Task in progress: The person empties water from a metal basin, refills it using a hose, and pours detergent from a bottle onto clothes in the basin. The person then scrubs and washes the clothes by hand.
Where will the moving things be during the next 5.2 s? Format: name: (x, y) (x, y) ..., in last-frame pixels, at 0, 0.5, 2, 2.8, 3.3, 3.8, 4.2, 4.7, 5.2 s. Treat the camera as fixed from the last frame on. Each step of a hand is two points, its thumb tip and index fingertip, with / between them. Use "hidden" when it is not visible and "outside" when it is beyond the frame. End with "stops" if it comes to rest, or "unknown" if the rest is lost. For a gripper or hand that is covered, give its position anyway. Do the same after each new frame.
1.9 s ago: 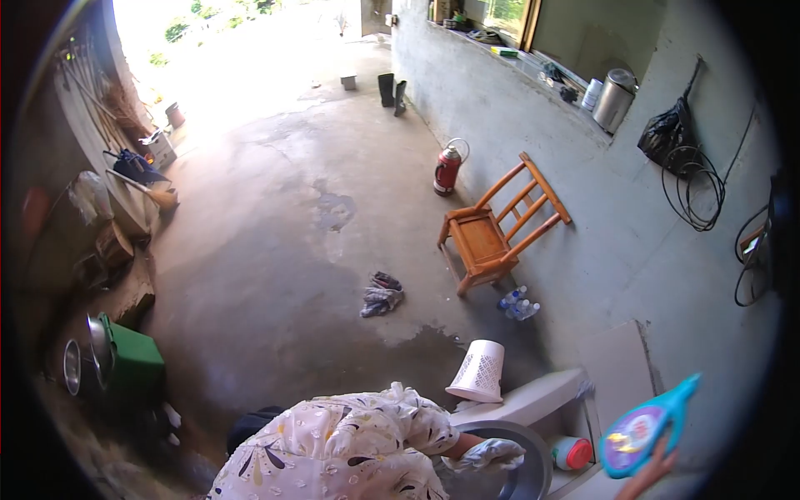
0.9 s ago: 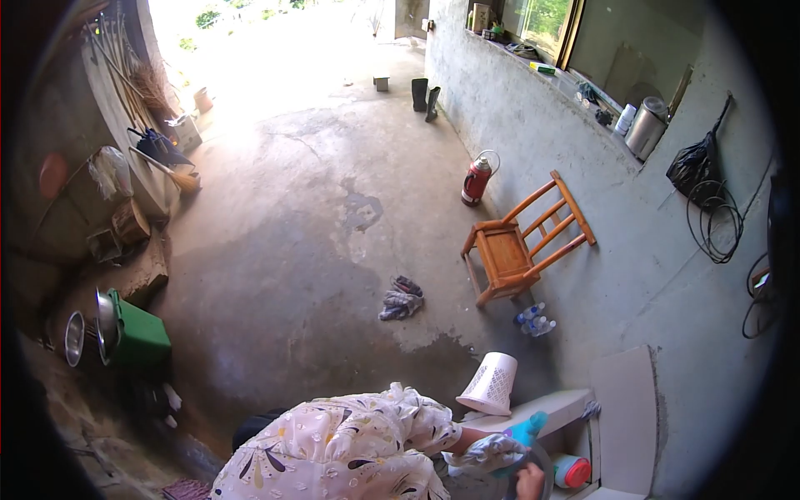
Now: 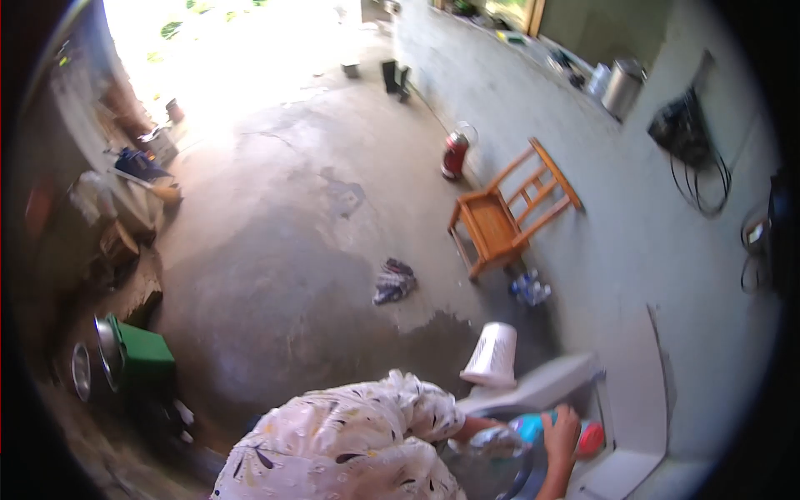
turquoise detergent bottle: (530, 429) (530, 434) (535, 487) (531, 473) (531, 471) (528, 470) (531, 467) (539, 474) (527, 473)
translucent teal bottle cap: (554, 417) (575, 437) hidden hidden hidden hidden hidden hidden hidden
left hand: (504, 452)/(527, 448) (525, 446)/(522, 450) (532, 420)/(539, 432) (531, 420)/(539, 438) (533, 429)/(540, 444) (532, 433)/(539, 444) (532, 422)/(540, 440) (528, 429)/(539, 440) (534, 425)/(544, 438)
right hand: (547, 418)/(559, 412) (576, 445)/(584, 433) outside (529, 491)/(541, 499) (527, 490)/(540, 495) (524, 489)/(537, 496) (525, 486)/(538, 494) (533, 494)/outside (520, 494)/outside

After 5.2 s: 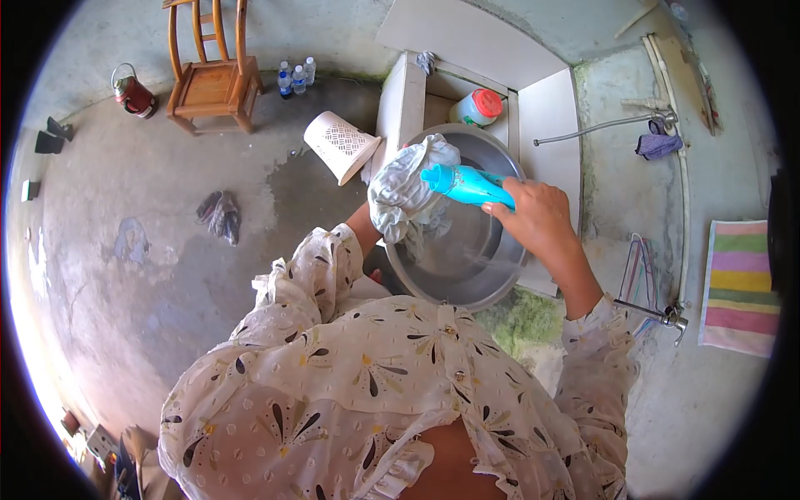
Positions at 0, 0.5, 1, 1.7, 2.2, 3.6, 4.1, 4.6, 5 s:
turquoise detergent bottle: (469, 186) (461, 192) (494, 191) (736, 97) hidden (717, 43) stops
wet pale blue garment: (408, 190) (407, 188) (414, 184) (422, 183) (432, 180) (458, 174) (482, 123) hidden hidden
left hand: (414, 150)/(439, 148) (419, 155)/(440, 150) (412, 150)/(438, 145) (423, 148)/(441, 144) (428, 139)/(446, 138) (454, 133)/(471, 133) (487, 90)/(498, 99) unknown
right hand: (492, 209)/(513, 200) (485, 216)/(505, 206) (519, 198)/(527, 206) unknown

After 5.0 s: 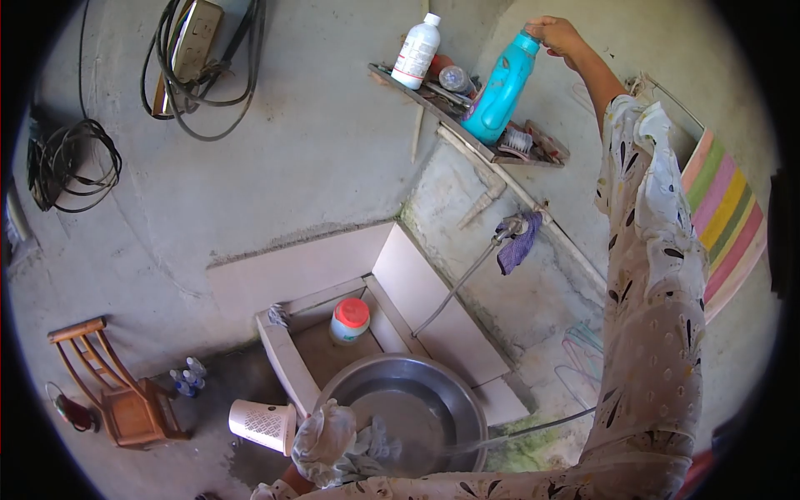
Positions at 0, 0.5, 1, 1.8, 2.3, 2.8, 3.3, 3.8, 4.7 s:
turquoise detergent bottle: (501, 90) (501, 90) (502, 95) (482, 137) hidden hidden hidden hidden hidden
wet pale blue garment: hidden hidden (335, 445) (366, 459) (391, 481) outside outside outside (405, 484)
right hand: (525, 28)/(527, 26) (519, 19)/(537, 32) (517, 31)/(529, 30) (652, 254)/(654, 261) (656, 371)/(653, 381) (653, 356)/(651, 361) (483, 456)/(469, 444) (405, 468)/(402, 469) outside

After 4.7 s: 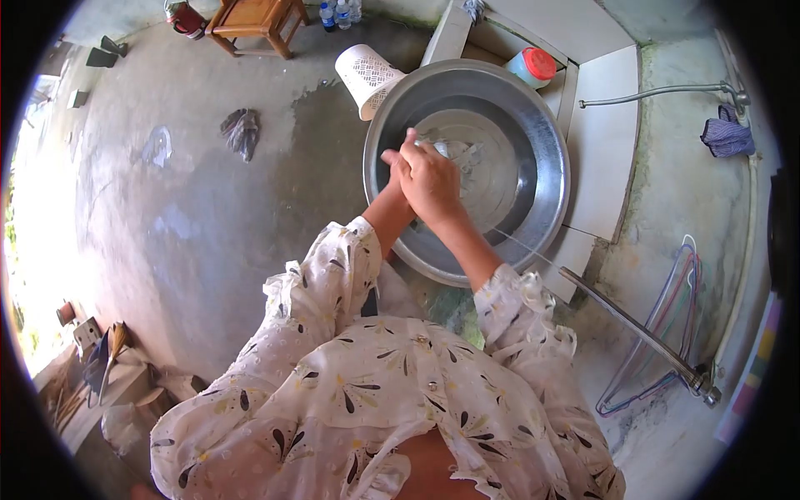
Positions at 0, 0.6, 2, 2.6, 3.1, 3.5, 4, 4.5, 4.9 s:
wet pale blue garment: (450, 162) (399, 178) (337, 165) (332, 154) (317, 169) (318, 165) (314, 167) (327, 152) (327, 152)
left hand: (405, 140)/(432, 145) (391, 131)/(407, 127) (308, 138)/(327, 137) (286, 136)/(297, 132) (292, 139)/(298, 133) (296, 138)/(301, 129) (292, 136)/(298, 130) (284, 141)/(295, 138) (276, 141)/(284, 138)
right hand: (400, 143)/(414, 153) (379, 108)/(389, 126) (292, 108)/(311, 116) (264, 142)/(275, 144) (264, 123)/(284, 131) (268, 119)/(286, 123) (266, 124)/(285, 129) (245, 146)/(266, 149) (256, 136)/(276, 140)

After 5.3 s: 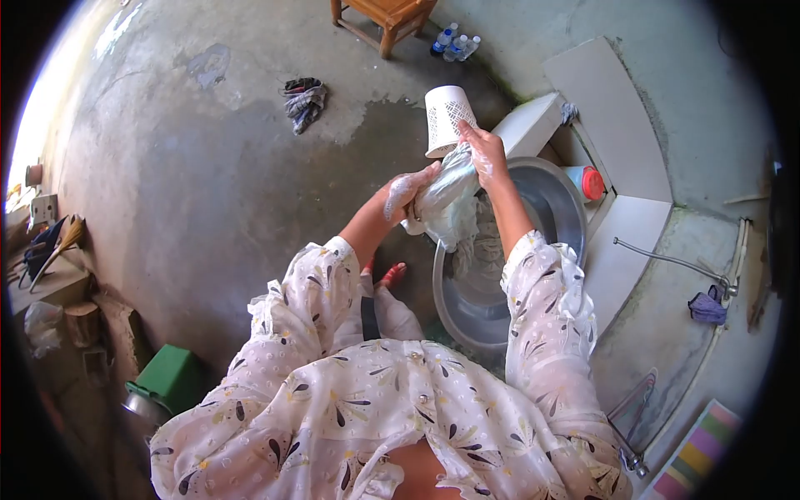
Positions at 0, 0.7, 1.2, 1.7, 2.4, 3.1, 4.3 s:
wet pale blue garment: (450, 195) (438, 207) (463, 218) (445, 216) (476, 217) (458, 199) (453, 216)
left hand: (430, 161)/(442, 177) (427, 165)/(442, 166) (414, 170)/(423, 174) (434, 178)/(440, 180) (423, 177)/(431, 179) (449, 171)/(458, 180) (443, 177)/(452, 179)
right hand: (461, 125)/(460, 140) (432, 144)/(436, 157) (393, 183)/(398, 187) (425, 142)/(430, 157) (409, 166)/(420, 179) (477, 123)/(473, 143) (455, 161)/(459, 180)

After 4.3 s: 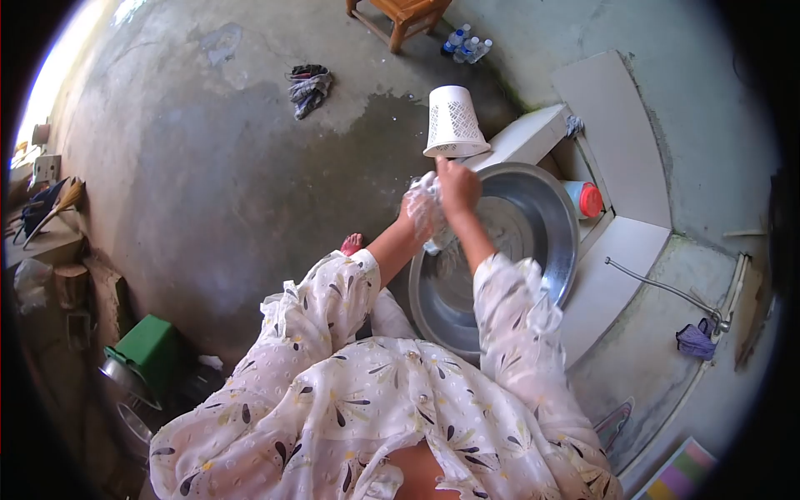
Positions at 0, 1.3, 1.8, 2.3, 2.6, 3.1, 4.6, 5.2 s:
wet pale blue garment: (432, 212) (414, 209) (411, 213) (419, 211) (411, 215) (417, 213) (422, 217) (432, 215)
left hand: (427, 172)/(435, 175) (405, 171)/(416, 167) (422, 182)/(431, 186) (414, 183)/(425, 181) (407, 182)/(419, 183) (410, 186)/(421, 183) (416, 192)/(427, 187) (417, 178)/(442, 190)
right hand: (440, 156)/(443, 177) (396, 173)/(406, 180) (402, 173)/(412, 183) (414, 164)/(424, 177) (411, 167)/(418, 179) (418, 165)/(427, 179) (414, 169)/(425, 182) (437, 150)/(443, 161)

